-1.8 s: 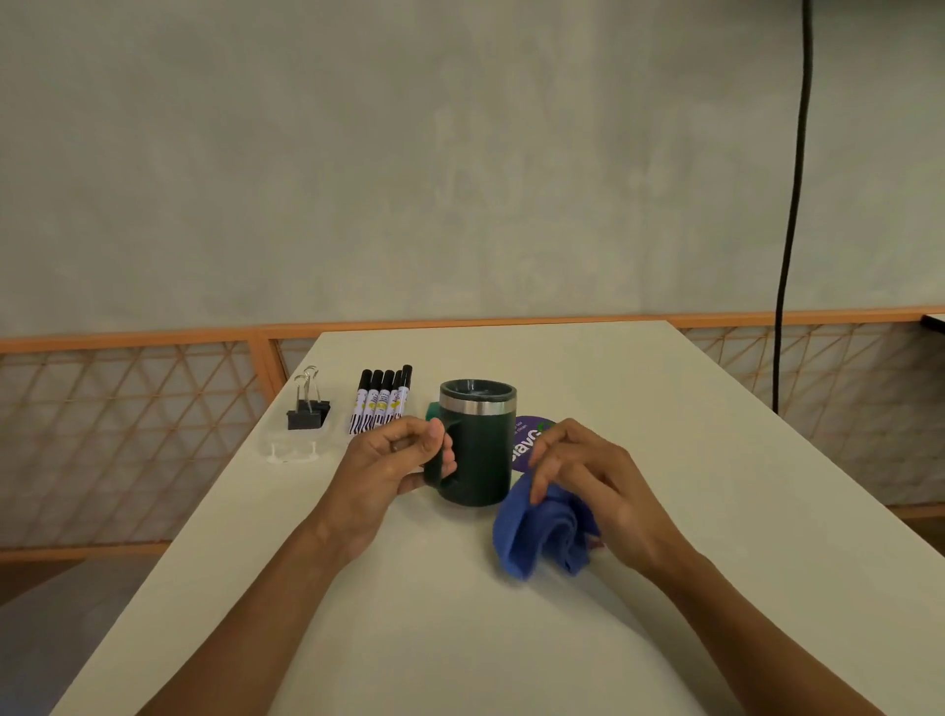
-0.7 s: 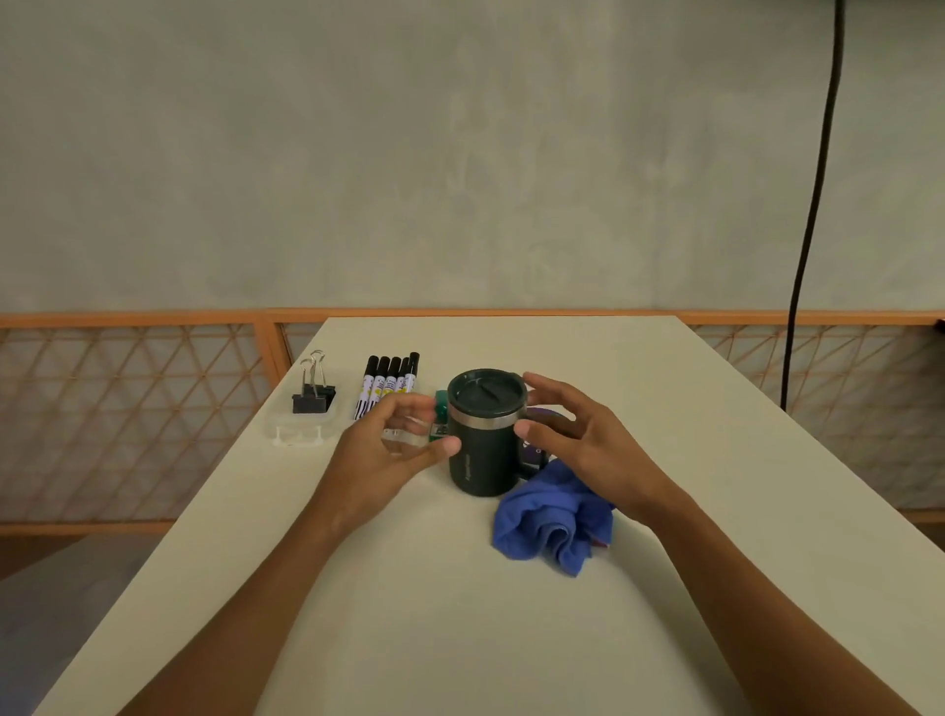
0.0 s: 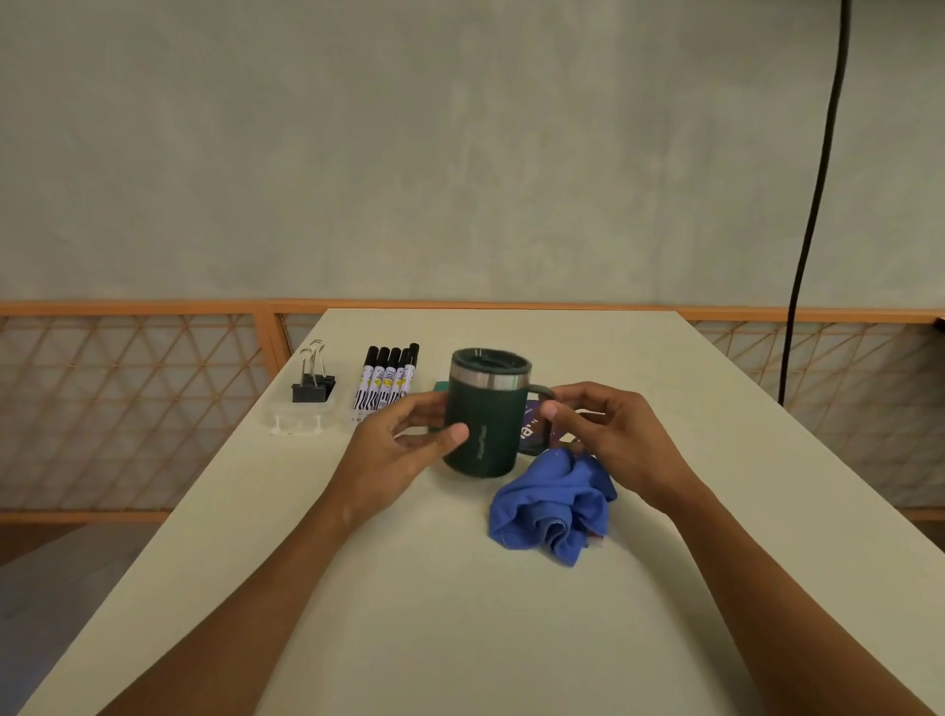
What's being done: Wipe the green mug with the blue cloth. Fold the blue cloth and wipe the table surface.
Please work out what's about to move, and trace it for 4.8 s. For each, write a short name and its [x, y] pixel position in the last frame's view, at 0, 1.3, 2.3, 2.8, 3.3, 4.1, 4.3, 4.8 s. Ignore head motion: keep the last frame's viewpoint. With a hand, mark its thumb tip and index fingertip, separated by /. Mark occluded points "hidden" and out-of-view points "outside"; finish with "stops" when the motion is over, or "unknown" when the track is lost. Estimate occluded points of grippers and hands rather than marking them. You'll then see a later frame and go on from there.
green mug: [486, 413] [508, 364] [520, 367] stops
blue cloth: [551, 506] [551, 506] [555, 508] [517, 470] [568, 467] [512, 455] [498, 430] [493, 396]
left hand: [460, 433]/[453, 397] [441, 439]/[432, 452] [523, 533]/[491, 501] [450, 415]/[444, 403] [436, 398]/[427, 382] [407, 363]/[401, 364] [362, 336]/[356, 337] [329, 290]/[324, 291]
right hand: [552, 407]/[546, 401] [556, 362]/[554, 353] [586, 510]/[627, 500] [576, 422]/[577, 420] [621, 361]/[609, 347] [577, 452]/[583, 453] [601, 392]/[607, 401] [633, 295]/[632, 317]

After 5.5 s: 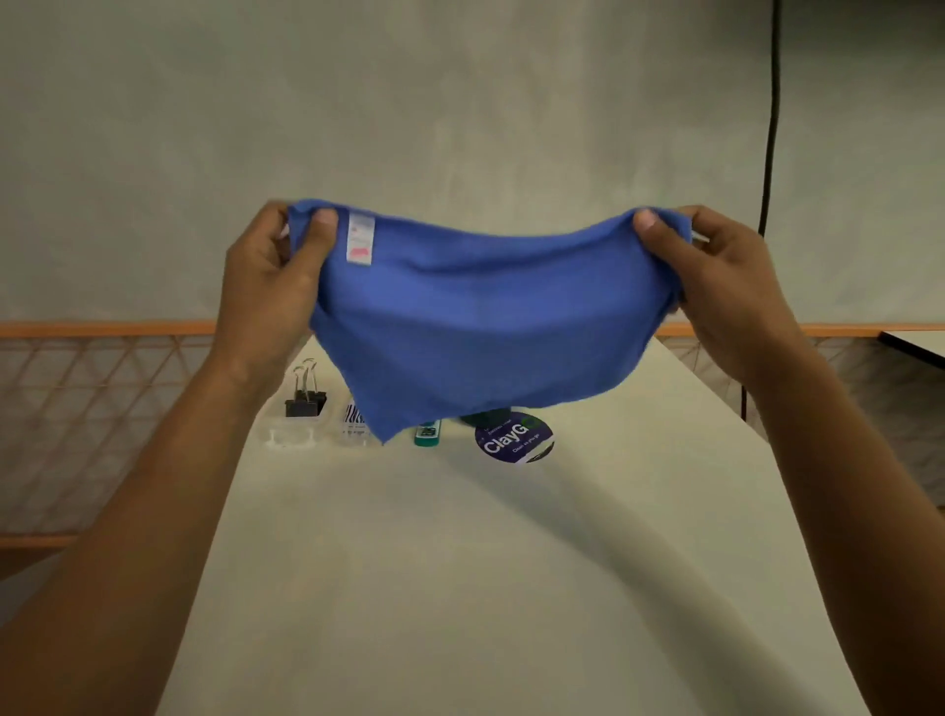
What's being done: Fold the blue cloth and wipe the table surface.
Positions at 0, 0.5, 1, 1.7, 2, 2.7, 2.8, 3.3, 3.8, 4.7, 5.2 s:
blue cloth: [484, 317] [481, 541] [475, 519] [475, 518] [475, 521] [488, 509] [489, 505] [486, 440] [506, 429] [483, 517] [486, 525]
left hand: [330, 218]/[337, 235] [359, 471]/[363, 479] [383, 449]/[383, 444] [378, 445]/[365, 442] [404, 435]/[400, 427] [391, 502]/[383, 504] [382, 479]/[372, 491] [358, 352]/[369, 354] [410, 233]/[414, 238] [405, 522]/[410, 507] [414, 583]/[430, 563]
right hand: [642, 216]/[637, 239] [609, 481]/[614, 490] [571, 462]/[577, 452] [568, 464]/[571, 441] [511, 459]/[509, 433] [482, 411]/[483, 413] [493, 412]/[491, 411] [525, 344]/[526, 348] [588, 262]/[598, 280] [563, 506]/[554, 499] [578, 544]/[560, 541]

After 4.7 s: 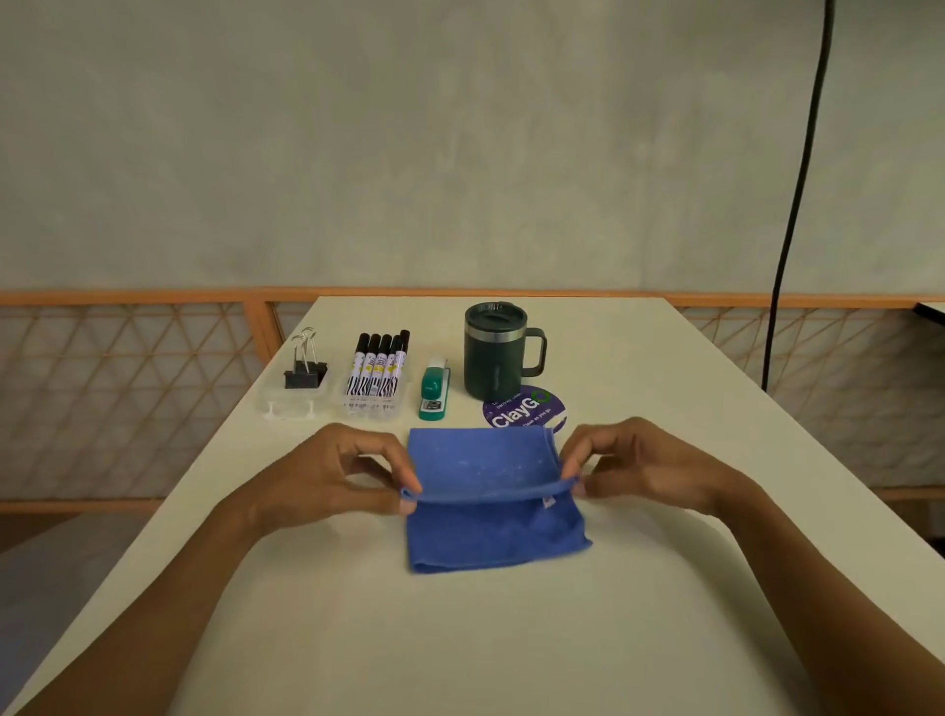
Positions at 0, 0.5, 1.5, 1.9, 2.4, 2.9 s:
blue cloth: [490, 496] [493, 505] [501, 533] [499, 536] [512, 550] [609, 555]
left hand: [407, 500]/[413, 485] [417, 565]/[434, 545] [416, 545]/[421, 523] [417, 491]/[415, 489] [428, 459]/[431, 457] [446, 478]/[450, 444]
right hand: [577, 485]/[568, 478] [593, 526]/[573, 523] [586, 515]/[574, 498] [537, 493]/[525, 486] [491, 511]/[493, 491] [596, 545]/[598, 483]

